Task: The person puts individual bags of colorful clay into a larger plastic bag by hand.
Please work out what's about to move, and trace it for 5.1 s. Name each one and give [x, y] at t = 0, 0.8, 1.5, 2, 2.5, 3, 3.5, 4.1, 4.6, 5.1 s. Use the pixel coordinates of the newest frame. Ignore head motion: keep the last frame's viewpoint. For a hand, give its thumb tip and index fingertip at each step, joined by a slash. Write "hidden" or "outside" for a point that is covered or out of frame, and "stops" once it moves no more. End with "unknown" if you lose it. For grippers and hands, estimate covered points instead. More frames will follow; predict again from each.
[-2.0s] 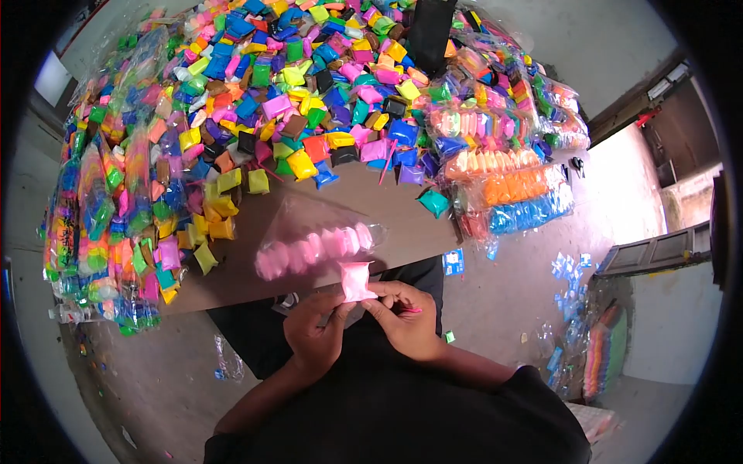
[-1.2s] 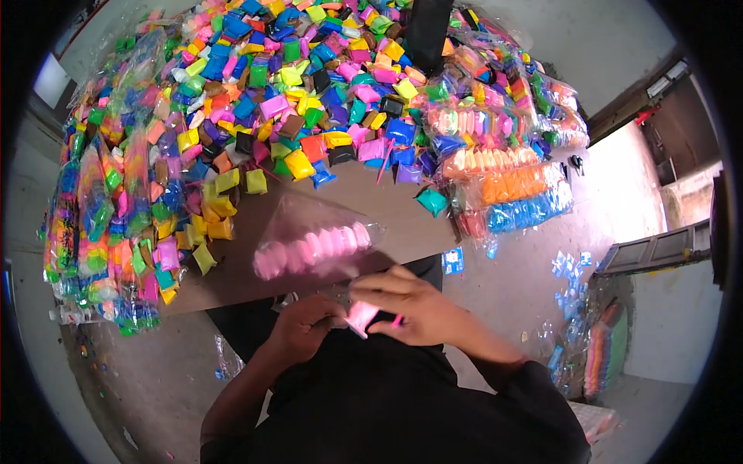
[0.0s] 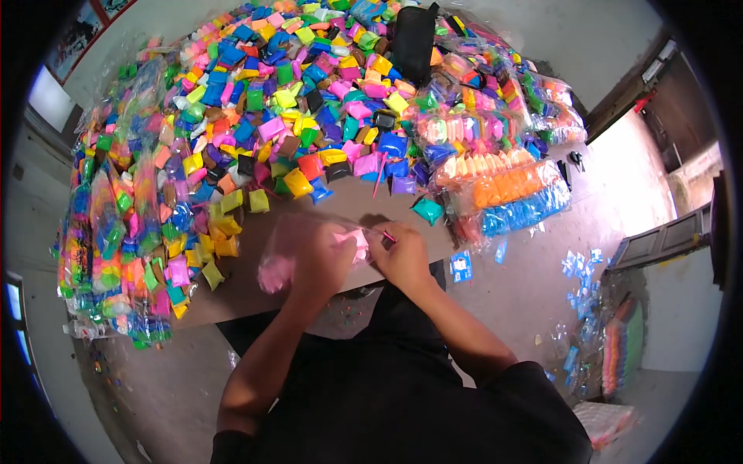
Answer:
light pink clay packet: hidden hidden hidden hidden hidden hidden hidden [276, 124] [356, 262] [363, 357]
small pink plastic stick tool: [389, 237] [392, 239] [399, 231] [401, 235] [417, 240] [409, 247] [407, 248] [409, 249] [434, 274] [413, 346]
left hand: [352, 242]/[343, 231] [365, 242]/[366, 233] [376, 252]/[374, 237] [356, 272]/[356, 251] [280, 299]/[279, 292] [245, 222]/[244, 213] [275, 133]/[275, 132] [275, 130]/[274, 133] [338, 272]/[344, 266] [369, 368]/[370, 360]
right hand: [371, 240]/[376, 228] [380, 240]/[378, 232] [382, 234]/[384, 234] [379, 244]/[385, 227] [409, 233]/[404, 228] [400, 236]/[407, 246] [397, 238]/[402, 243] [400, 239]/[403, 244] [400, 274]/[395, 278] [370, 354]/[384, 359]

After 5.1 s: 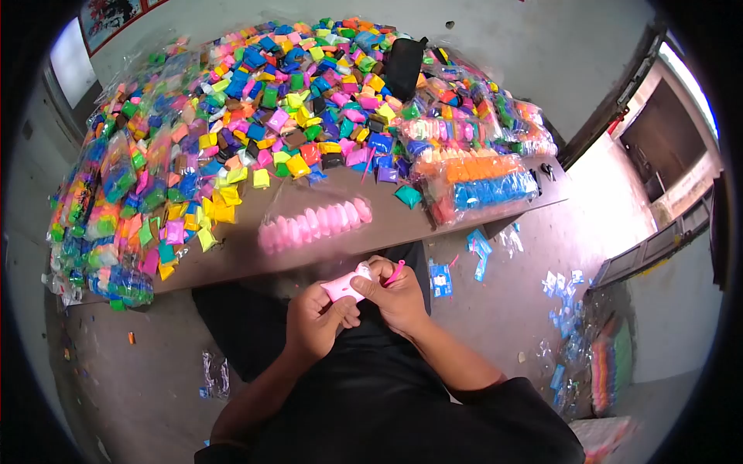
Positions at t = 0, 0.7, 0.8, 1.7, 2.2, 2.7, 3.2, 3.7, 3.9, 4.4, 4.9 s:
light pink clay packet: [346, 287] [331, 303] [329, 299] [341, 294] [338, 300] [336, 311] [347, 297] [353, 309] [341, 301] [334, 280] [334, 279]
small pink plastic stick tool: [395, 274] [372, 350] [371, 346] [383, 286] [377, 282] [371, 291] [384, 278] [380, 277] [376, 281] [379, 275] [380, 294]
left hand: [352, 298]/[353, 294] [303, 297]/[332, 299] [323, 307]/[333, 303] [331, 287]/[341, 297] [336, 296]/[342, 301] [336, 306]/[345, 309] [342, 312]/[341, 341] [332, 301]/[334, 297] [323, 288]/[322, 289] [328, 297]/[320, 285] [329, 295]/[322, 288]
right hand: [354, 279]/[366, 290] [346, 318]/[339, 318] [351, 320]/[339, 322] [347, 297]/[353, 300] [347, 299]/[341, 284] [348, 299]/[342, 293] [351, 282]/[351, 281] [351, 291]/[348, 290] [344, 284]/[343, 283] [349, 272]/[352, 263] [346, 290]/[346, 281]

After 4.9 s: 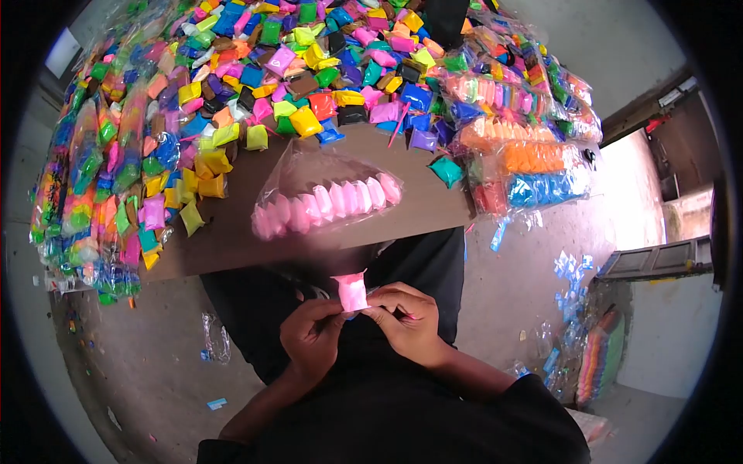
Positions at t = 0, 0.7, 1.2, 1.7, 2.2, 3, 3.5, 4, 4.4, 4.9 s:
light pink clay packet: [352, 292] [359, 332] [357, 315] [354, 322] [348, 328] [358, 327] [394, 296] [397, 217] [342, 178] [385, 167]
small pink plastic stick tool: [410, 318] [375, 335] [384, 313] [380, 321] [375, 327] [384, 329] [429, 297] [444, 220] [396, 165] [436, 158]
left hand: [345, 310]/[336, 304] [342, 331]/[340, 322] [283, 256]/[274, 225] [302, 237]/[282, 205] [300, 235]/[288, 218] [349, 238]/[345, 192] [377, 213]/[376, 189] [382, 204]/[366, 184] [387, 183]/[390, 167] [380, 206]/[379, 194]
right hand: [367, 308]/[368, 298] [367, 337]/[345, 315] [363, 325]/[356, 299] [360, 335]/[355, 308] [355, 340]/[350, 316] [364, 341]/[361, 316] [393, 309]/[396, 287] [387, 236]/[396, 204] [350, 179]/[334, 149] [389, 164]/[385, 140]

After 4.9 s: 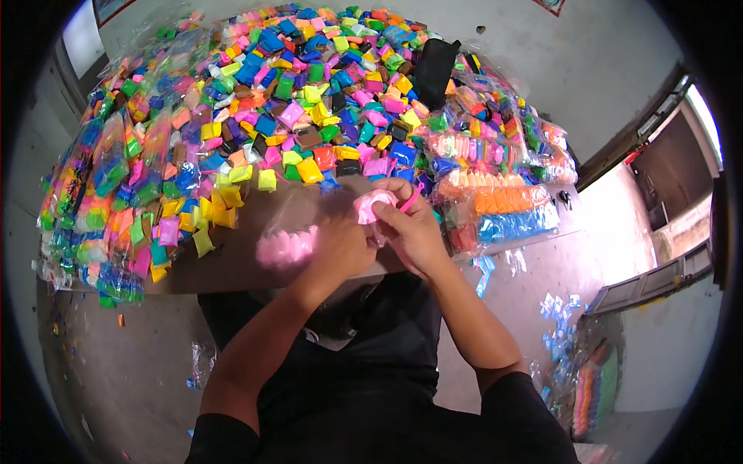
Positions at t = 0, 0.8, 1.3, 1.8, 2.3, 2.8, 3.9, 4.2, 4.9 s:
light pink clay packet: [373, 206] [366, 217] [363, 232] [365, 224] [359, 241] [350, 243] hidden hidden hidden
small pink plastic stick tool: [411, 200] [390, 212] [391, 220] [389, 212] hidden hidden [379, 228] [381, 228] [396, 216]
left hand: [369, 244]/[368, 234] [361, 247]/[349, 234] [361, 240]/[344, 226] [362, 241]/[346, 231] [355, 246]/[344, 227] [350, 247]/[340, 229] [358, 261]/[360, 241] [357, 261]/[359, 242] [247, 265]/[228, 251]
right hand: [376, 204]/[374, 186] [368, 222]/[370, 205] [367, 237]/[359, 208] [365, 234]/[360, 208] [371, 242]/[356, 232] [361, 242]/[353, 224] [368, 233]/[376, 233] [373, 234]/[381, 233] [397, 228]/[404, 204]

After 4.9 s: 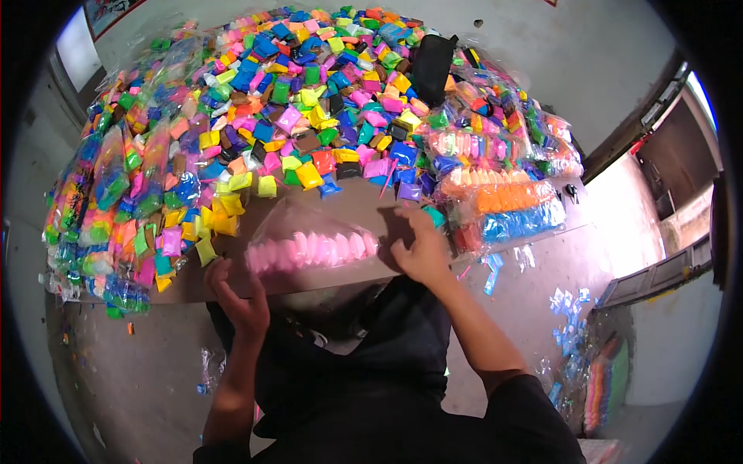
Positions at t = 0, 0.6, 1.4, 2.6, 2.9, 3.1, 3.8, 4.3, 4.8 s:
small pink plastic stick tool: [397, 219] [409, 209] [409, 209] [409, 209] [409, 209] [409, 209] [409, 209] hidden hidden
left hand: [248, 274]/[229, 260] [247, 242]/[245, 234] [255, 244]/[258, 265] [261, 268]/[249, 242] [261, 268]/[249, 241] [260, 267]/[247, 240] [271, 263]/[268, 239] [254, 245]/[257, 239] [241, 232]/[247, 227]
right hand: [399, 231]/[404, 206] [381, 223]/[380, 219] [386, 226]/[389, 238] [389, 239]/[393, 229] [384, 237]/[387, 242] [386, 234]/[388, 239] [385, 256]/[394, 251] [378, 216]/[381, 221] [385, 203]/[373, 203]

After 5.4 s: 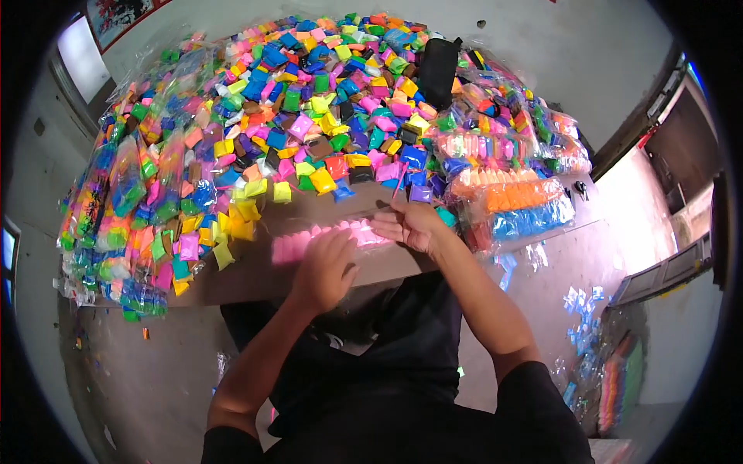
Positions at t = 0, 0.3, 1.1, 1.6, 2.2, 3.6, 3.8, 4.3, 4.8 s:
left hand: [354, 269]/[355, 237] [347, 262]/[348, 228] [355, 254]/[349, 219] [360, 248]/[355, 220] [361, 235]/[366, 222] [381, 224]/[383, 218] [380, 224]/[379, 220] [385, 208]/[382, 205] [304, 252]/[300, 236]
right hand: [392, 200]/[382, 205] [392, 200]/[384, 207] [389, 204]/[385, 208] [392, 208]/[386, 209] [390, 205]/[390, 212] [399, 224]/[397, 218] [399, 223]/[399, 215] [397, 217]/[399, 209] [376, 225]/[371, 212]

